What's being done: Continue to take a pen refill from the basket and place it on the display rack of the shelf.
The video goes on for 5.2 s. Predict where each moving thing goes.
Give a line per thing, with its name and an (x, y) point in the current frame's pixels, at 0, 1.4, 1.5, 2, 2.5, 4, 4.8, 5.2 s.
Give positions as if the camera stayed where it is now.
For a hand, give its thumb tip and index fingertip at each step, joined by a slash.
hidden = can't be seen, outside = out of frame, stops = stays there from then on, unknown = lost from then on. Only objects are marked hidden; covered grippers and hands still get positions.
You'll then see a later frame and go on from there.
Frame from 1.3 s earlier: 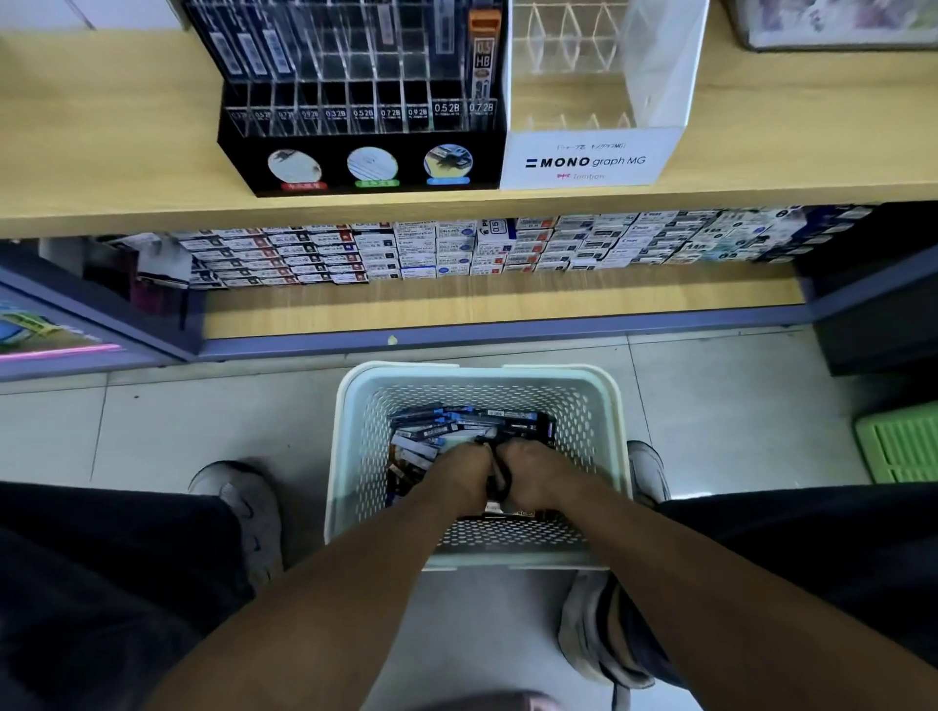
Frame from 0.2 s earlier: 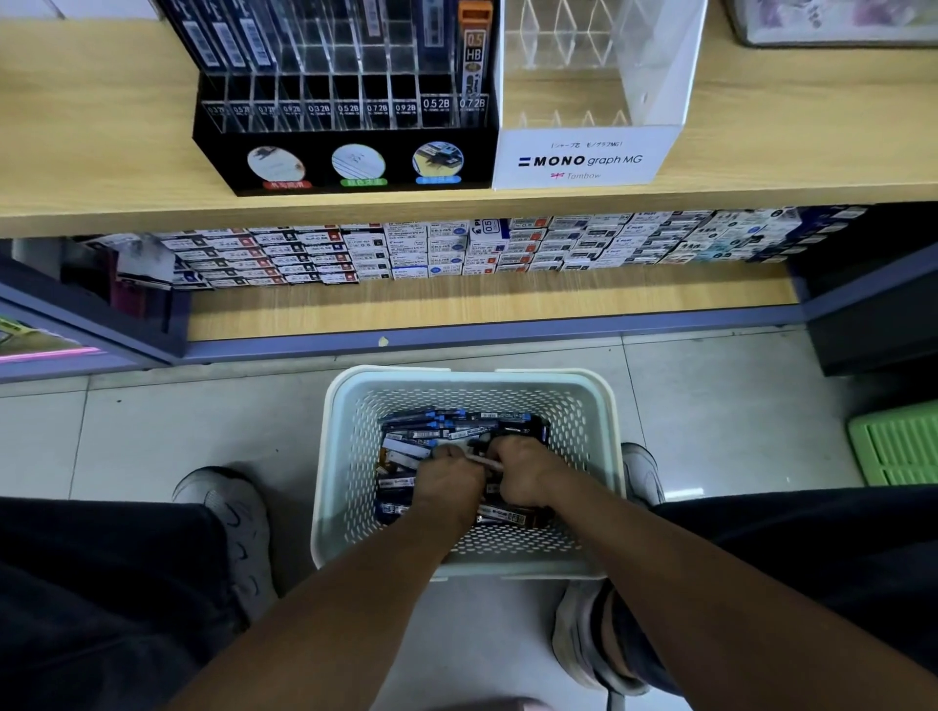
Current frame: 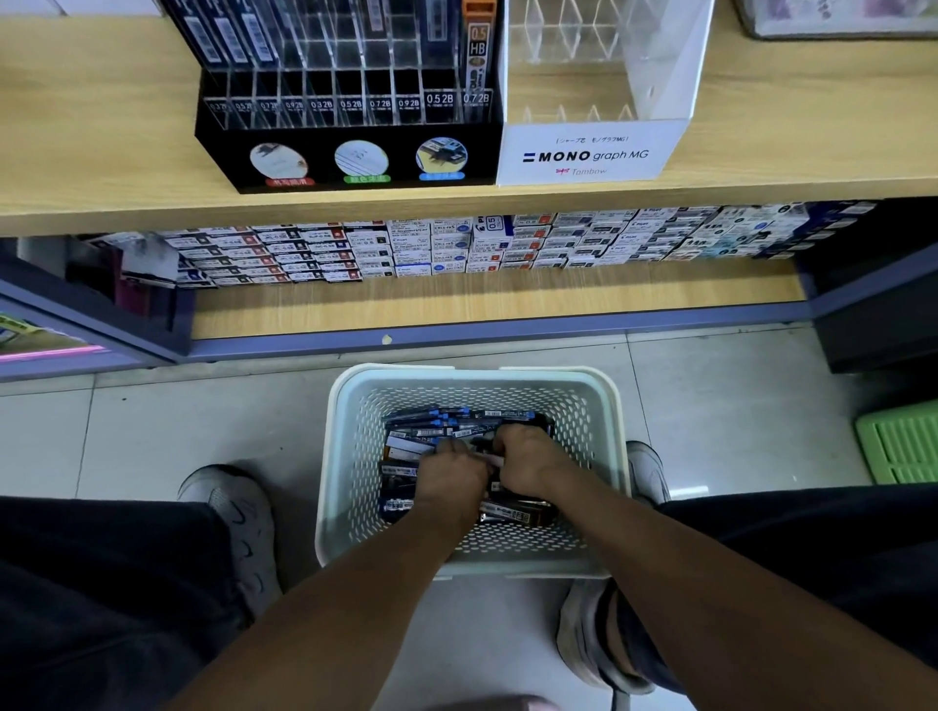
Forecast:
bunch of lead refill cases: (481, 457) (473, 426) (480, 413) (529, 28) hidden outside outside outside
dark lead refill case: hidden hidden hidden (460, 316) outside outside hidden hidden
left hand: (462, 481)/(467, 457) (477, 458)/(461, 451) (480, 445)/(473, 436) (565, 168)/(530, 181) outside outside outside outside
right hand: (499, 469)/(496, 453) (518, 434)/(498, 429) (525, 436)/(497, 427) (453, 399)/(410, 376) outside outside outside outside

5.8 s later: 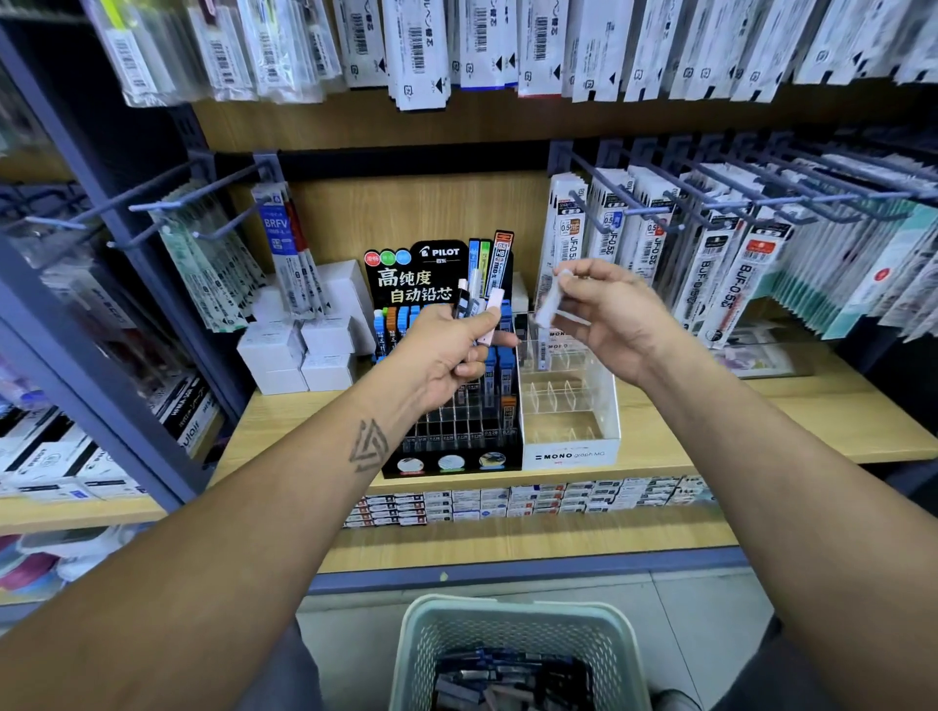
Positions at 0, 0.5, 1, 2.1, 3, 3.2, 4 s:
bunch of lead refill cases: (476, 305) (492, 307) stops
translucent grey lead refill case: (550, 302) (555, 316) (557, 313) (556, 319) (556, 311) (554, 327) (556, 332)
left hand: (494, 319)/(484, 321) (510, 322)/(488, 321) stops
right hand: (558, 285)/(553, 275) (571, 312)/(566, 305) (559, 327)/(558, 305) (559, 314)/(566, 298) (558, 310)/(558, 298) (546, 322)/(541, 312) (578, 327)/(547, 287)

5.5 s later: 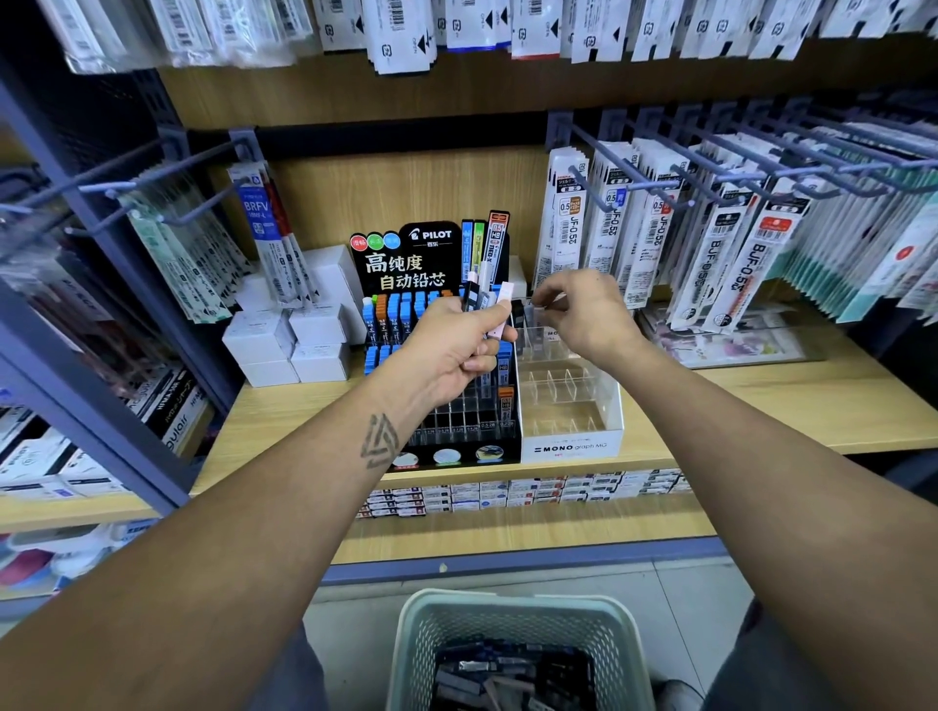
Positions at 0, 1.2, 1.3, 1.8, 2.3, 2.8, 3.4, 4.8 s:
translucent grey lead refill case: (545, 330) (537, 334) (537, 334) (534, 332) (532, 330) (534, 325) (535, 325) (547, 310)
right hand: (543, 315)/(532, 305) (539, 316)/(524, 299) (539, 317)/(525, 303) (537, 312)/(523, 289) (523, 311)/(525, 302) (540, 309)/(531, 293) (543, 312)/(524, 291) (564, 277)/(558, 267)

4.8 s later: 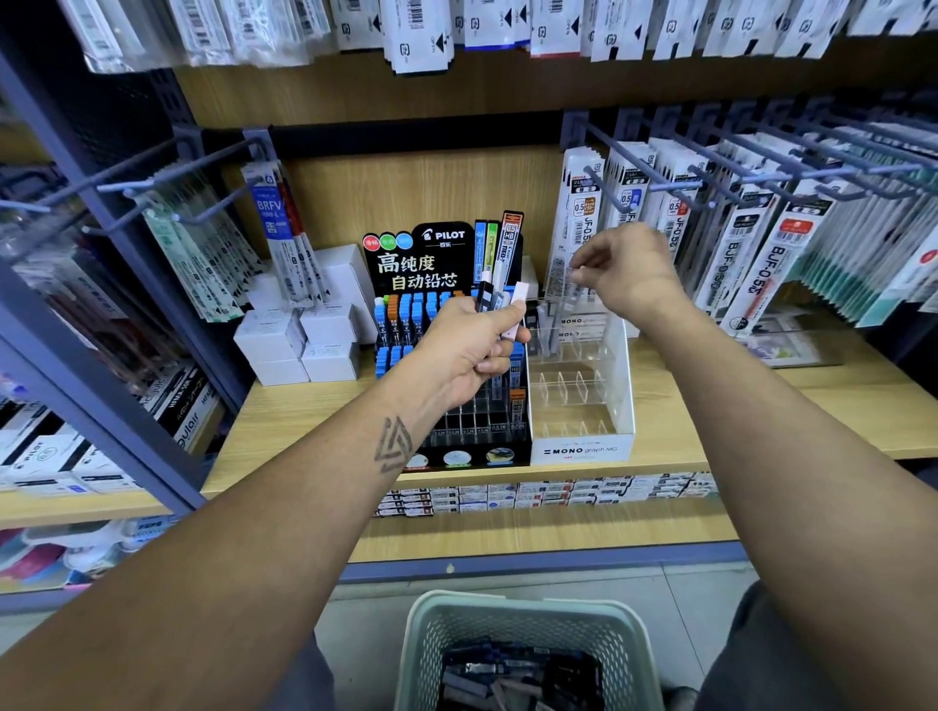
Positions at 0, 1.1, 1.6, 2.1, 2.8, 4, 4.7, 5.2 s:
pale blue lead refill case: (544, 327) (544, 327) (547, 318) (550, 308) (552, 361) (556, 369) stops
right hand: (578, 279)/(572, 268) (566, 302)/(542, 287) (532, 311)/(544, 306) (556, 280)/(549, 274) (552, 347)/(544, 345) (556, 295)/(552, 288) (552, 305)/(536, 292) (582, 281)/(575, 274)

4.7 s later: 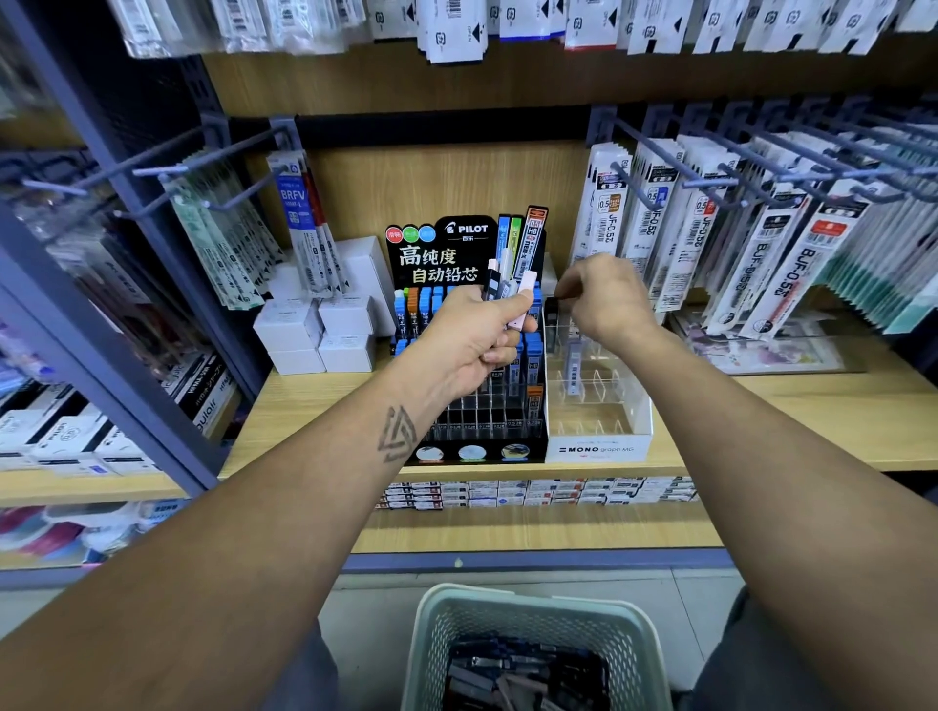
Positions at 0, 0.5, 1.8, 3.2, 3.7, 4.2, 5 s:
translucent grey lead refill case: (566, 317) (594, 303) (590, 315) (587, 323) stops
pale pink lead refill case: hidden hidden hidden (623, 293) (588, 301) (570, 315) (569, 315)
right hand: (572, 302)/(556, 289) (604, 279)/(597, 272) (593, 289)/(583, 286) (645, 293)/(619, 288) (588, 283)/(584, 267) (573, 300)/(566, 292) (612, 283)/(604, 281)

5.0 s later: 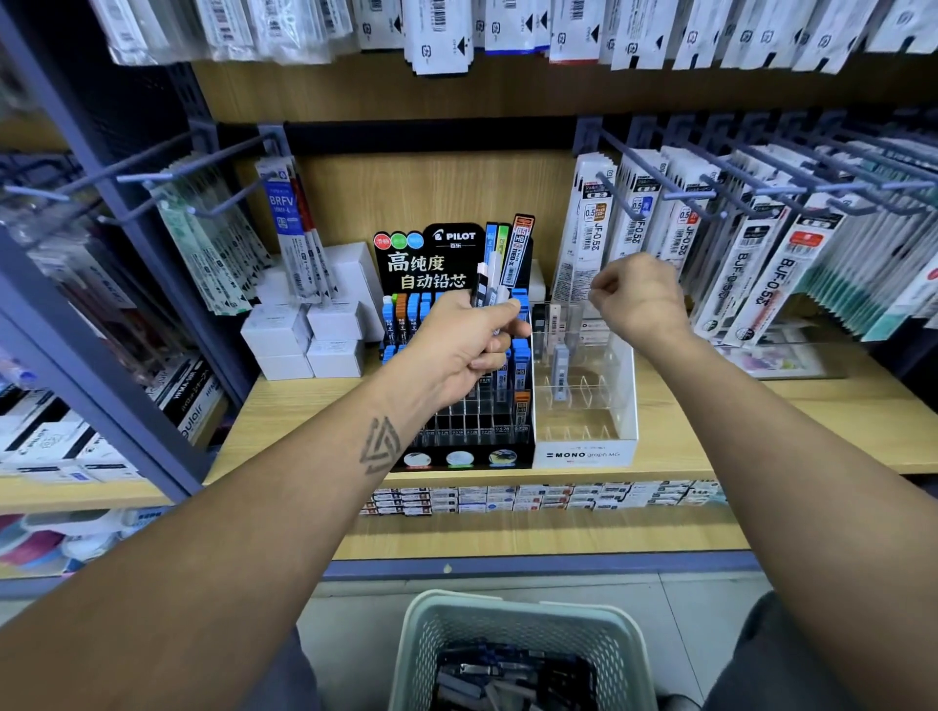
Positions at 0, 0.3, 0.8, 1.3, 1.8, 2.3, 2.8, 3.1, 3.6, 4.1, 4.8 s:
bunch of lead refill cases: (487, 287) (489, 288) (486, 287) (515, 307) (503, 333) (510, 294) (501, 287) (501, 288) (513, 294) (517, 308) (510, 305)
translucent white lead refill case: hidden hidden hidden hidden (529, 344) (551, 290) (600, 293) (585, 314) (576, 325) hidden hidden
left hand: (510, 314)/(496, 311) (513, 315)/(500, 310) (510, 314)/(497, 311) (536, 320)/(540, 325) (542, 331)/(555, 342) (539, 310)/(542, 319) (530, 305)/(536, 317) (530, 305)/(535, 319) (535, 313)/(539, 330) (546, 319)/(555, 338) (540, 340)/(528, 330)
right hand: (598, 290)/(591, 288) (567, 305)/(567, 303) (574, 306)/(568, 303) (596, 291)/(587, 295) (537, 319)/(539, 315) (560, 293)/(563, 278) (621, 283)/(597, 280) (600, 304)/(585, 298) (587, 309)/(580, 303) (553, 295)/(551, 287) (560, 320)/(560, 301)

